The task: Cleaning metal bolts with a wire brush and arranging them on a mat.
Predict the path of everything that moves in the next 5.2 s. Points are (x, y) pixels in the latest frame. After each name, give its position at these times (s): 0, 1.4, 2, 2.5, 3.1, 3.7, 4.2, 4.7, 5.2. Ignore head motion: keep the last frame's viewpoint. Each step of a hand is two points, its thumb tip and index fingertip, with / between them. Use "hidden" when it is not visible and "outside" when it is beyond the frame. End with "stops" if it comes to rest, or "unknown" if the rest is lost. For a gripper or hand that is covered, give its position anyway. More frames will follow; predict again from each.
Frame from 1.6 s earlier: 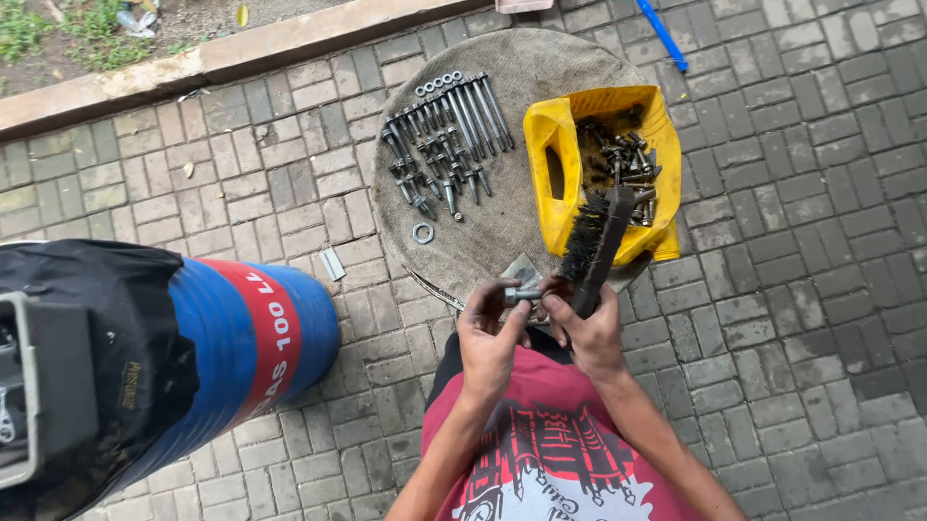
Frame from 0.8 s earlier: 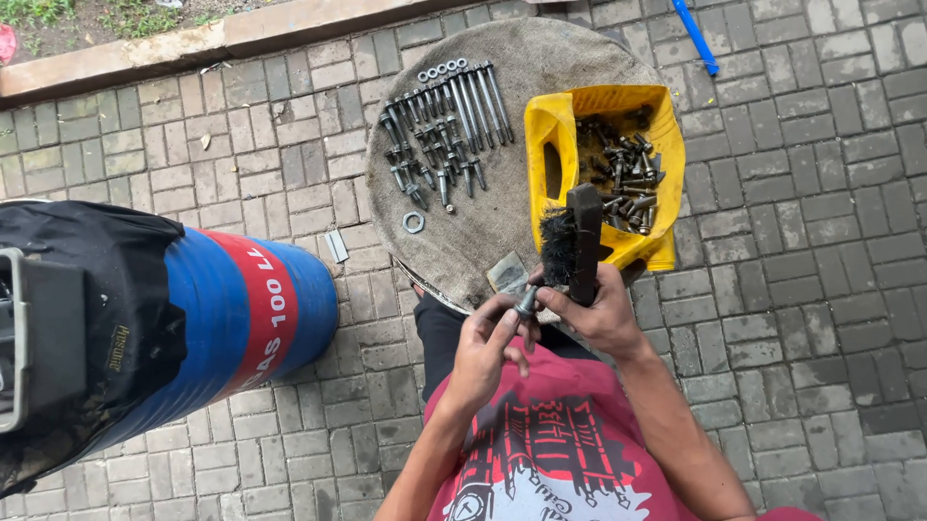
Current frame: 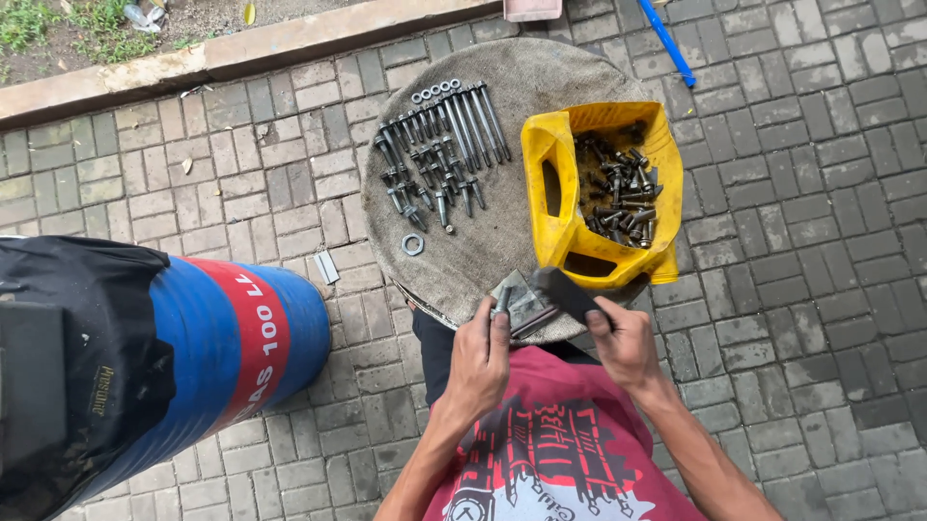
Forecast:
wire brush with dark handle: (568, 295) (543, 297) (537, 300) (551, 295) (536, 284) (542, 301) (563, 288) (566, 283) (532, 294)
short silver bolt: (501, 302) (496, 300) (481, 292) (483, 293) (500, 305) (488, 307) (494, 304) (498, 297) (502, 310)
left hand: (496, 316)/(507, 326) (494, 314)/(498, 308) (476, 306)/(483, 306) (472, 304)/(489, 313) (493, 321)/(501, 317) (486, 320)/(495, 327) (490, 319)/(499, 324) (496, 313)/(500, 317) (503, 322)/(508, 323)
right hand: (593, 312)/(603, 341) (563, 321)/(558, 344) (553, 315)/(565, 338) (567, 310)/(575, 342) (561, 308)/(552, 330) (558, 314)/(562, 345) (584, 305)/(576, 344) (584, 298)/(568, 334) (553, 307)/(548, 337)

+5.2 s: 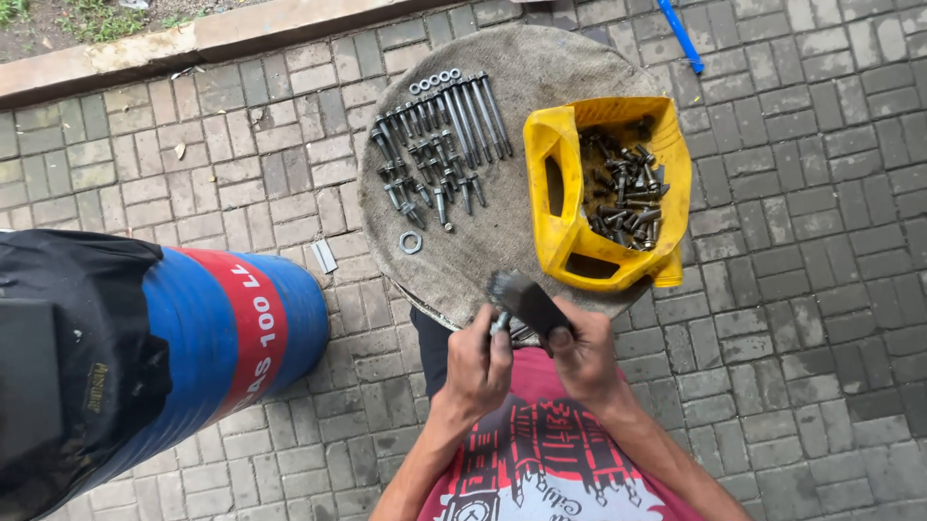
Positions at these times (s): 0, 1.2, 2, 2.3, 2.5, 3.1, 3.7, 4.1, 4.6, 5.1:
wire brush with dark handle: (533, 307) (555, 303) (576, 312) (566, 306) (539, 309) (556, 300) (602, 258) (589, 254) (550, 306) (568, 326)
short silver bolt: (501, 321) (508, 314) (511, 308) (494, 301) (508, 313) (498, 315) (534, 321) (538, 322) (520, 318) (510, 320)
left hand: (502, 335)/(508, 334) (500, 333)/(513, 326) (503, 326)/(513, 317) (489, 320)/(503, 310) (509, 322)/(520, 315) (486, 331)/(504, 328) (515, 320)/(542, 349) (527, 333)/(554, 341) (516, 331)/(530, 327) (506, 336)/(514, 316)
right hand: (555, 324)/(548, 349) (583, 334)/(564, 351) (596, 342)/(577, 361) (584, 322)/(583, 353) (561, 332)/(552, 347) (574, 319)/(575, 346) (543, 316)/(531, 300) (542, 308)/(539, 307) (578, 325)/(577, 344) (581, 343)/(593, 365)

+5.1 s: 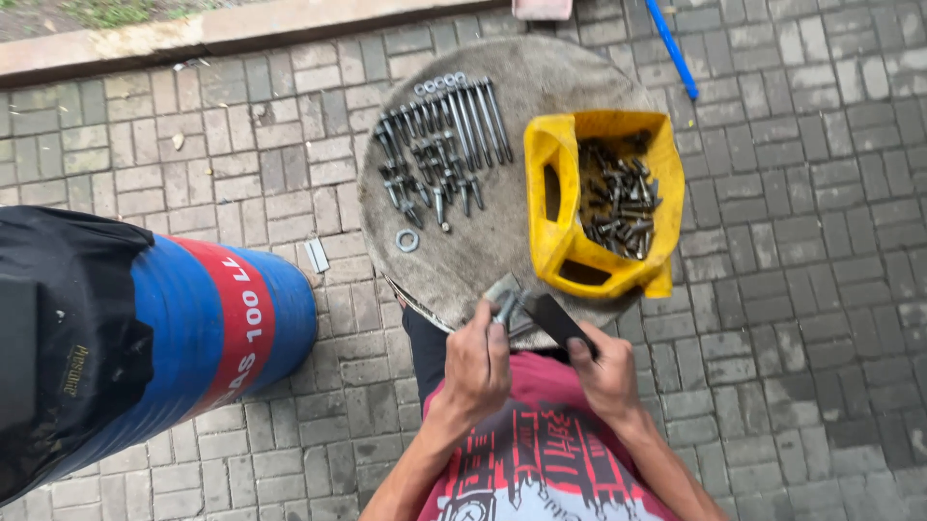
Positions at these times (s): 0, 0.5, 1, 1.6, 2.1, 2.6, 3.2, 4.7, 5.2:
wire brush with dark handle: (559, 323) (567, 308) (545, 310) (543, 324) (561, 335) (554, 320) (565, 303) (522, 305) (542, 299)
short silver bolt: (503, 313) (496, 308) (501, 315) (493, 311) (520, 328) (518, 327) (504, 309) (471, 294) (483, 300)
left hand: (499, 328)/(507, 310) (485, 326)/(497, 318) (496, 327)/(504, 319) (485, 326)/(494, 319) (511, 342)/(525, 342) (518, 339)/(522, 340) (495, 318)/(503, 312) (455, 308)/(478, 303) (466, 315)/(485, 313)
right hand: (572, 339)/(582, 363) (586, 331)/(571, 364) (559, 337)/(543, 360) (562, 338)/(549, 370) (574, 348)/(558, 375) (569, 338)/(561, 364) (585, 328)/(565, 361) (538, 321)/(549, 353) (562, 317)/(560, 355)

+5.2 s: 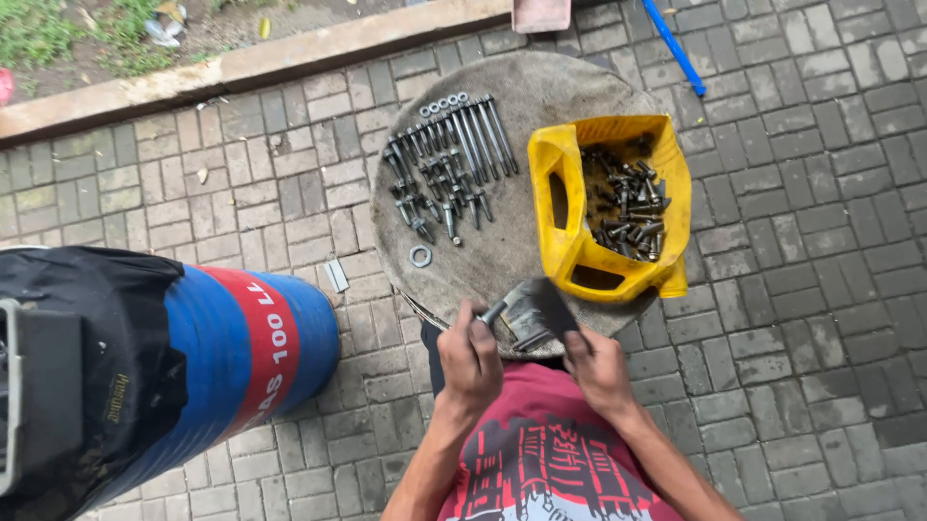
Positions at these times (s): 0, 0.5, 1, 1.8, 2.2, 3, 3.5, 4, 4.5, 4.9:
wire brush with dark handle: (552, 310) (555, 306) (567, 298) (553, 304) (588, 262) (557, 259) (584, 303) (574, 308) (549, 324) (550, 322)
short silver bolt: (491, 314) (492, 322) (491, 304) (482, 297) (518, 307) (527, 319) (505, 313) (509, 323) (500, 335) (471, 344)
left hand: (475, 329)/(494, 327) (477, 338)/(493, 332) (480, 323)/(493, 311) (463, 310)/(488, 312) (494, 300)/(520, 327) (512, 323)/(539, 343) (497, 329)/(514, 332) (499, 339)/(509, 339) (488, 351)/(505, 351) (467, 357)/(472, 346)
right hand: (572, 327)/(574, 365) (576, 327)/(572, 366) (587, 324)/(572, 359) (572, 325)/(573, 360) (532, 302)/(532, 312) (536, 301)/(562, 316) (625, 310)/(610, 358) (602, 320)/(589, 366) (573, 349)/(559, 381) (571, 349)/(557, 373)

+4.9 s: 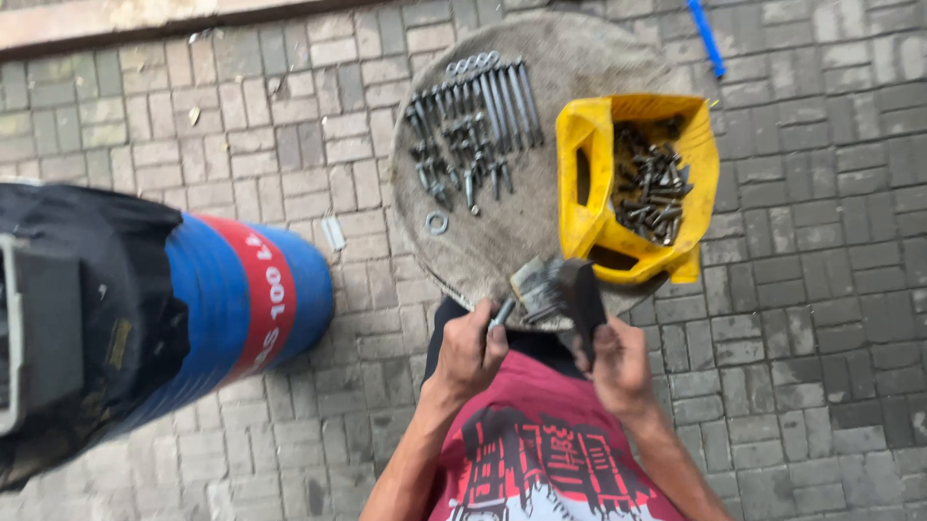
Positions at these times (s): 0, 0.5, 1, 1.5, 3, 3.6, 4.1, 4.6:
wire brush with dark handle: (581, 300) (518, 300) (475, 296) (483, 297) (487, 234) (474, 246) (489, 265) (474, 241)
short silver bolt: (501, 314) (464, 308) (444, 302) (436, 284) (437, 302) (427, 282) (433, 270) (436, 266)
left hand: (498, 327)/(500, 316) (458, 320)/(459, 314) (432, 319)/(452, 307) (421, 298)/(447, 292) (429, 320)/(435, 295) (429, 301)/(433, 278) (431, 282)/(434, 267) (431, 267)/(432, 267)
right hand: (603, 329)/(580, 349) (536, 341)/(514, 364) (490, 323)/(495, 344) (503, 320)/(507, 339) (448, 284)/(441, 278) (474, 288)/(475, 297) (502, 285)/(498, 317) (482, 265)/(483, 299)

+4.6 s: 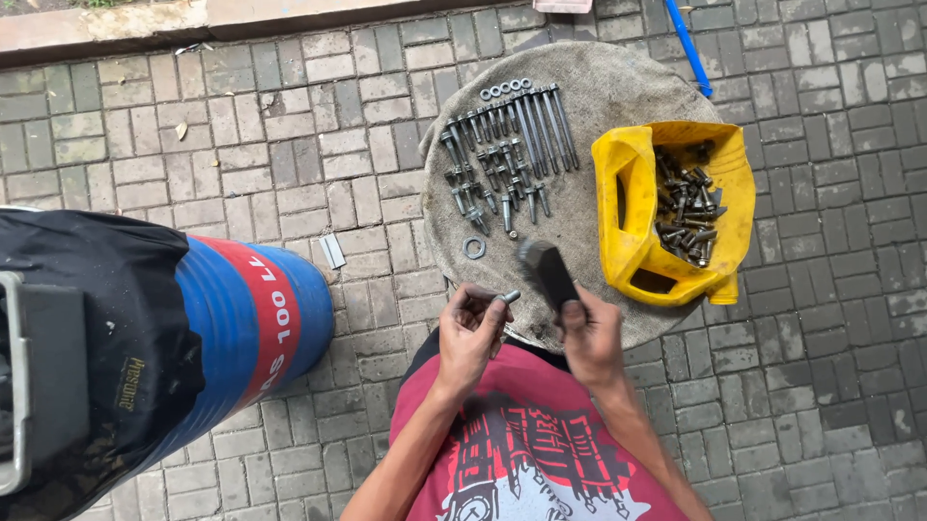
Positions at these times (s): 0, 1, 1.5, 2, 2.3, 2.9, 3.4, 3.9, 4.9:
wire brush with dark handle: (550, 275) (550, 321) (580, 309) (590, 297) (564, 263) (571, 271) (555, 263) stops
short silver bolt: (505, 300) (505, 305) (511, 311) (485, 303) (507, 297) (525, 305) (483, 297) (478, 255) (471, 227)
left hand: (501, 301)/(500, 300) (510, 321)/(498, 309) (511, 326)/(502, 312) (469, 305)/(473, 299) (487, 283)/(508, 296) (531, 319)/(526, 304) (495, 302)/(487, 292) (489, 262)/(481, 259) (489, 232)/(469, 237)
right hand: (568, 302)/(556, 333) (572, 338)/(561, 363) (598, 334)/(581, 366) (598, 317)/(581, 343) (529, 303)/(538, 307) (533, 312)/(524, 306) (558, 282)/(568, 281) stops

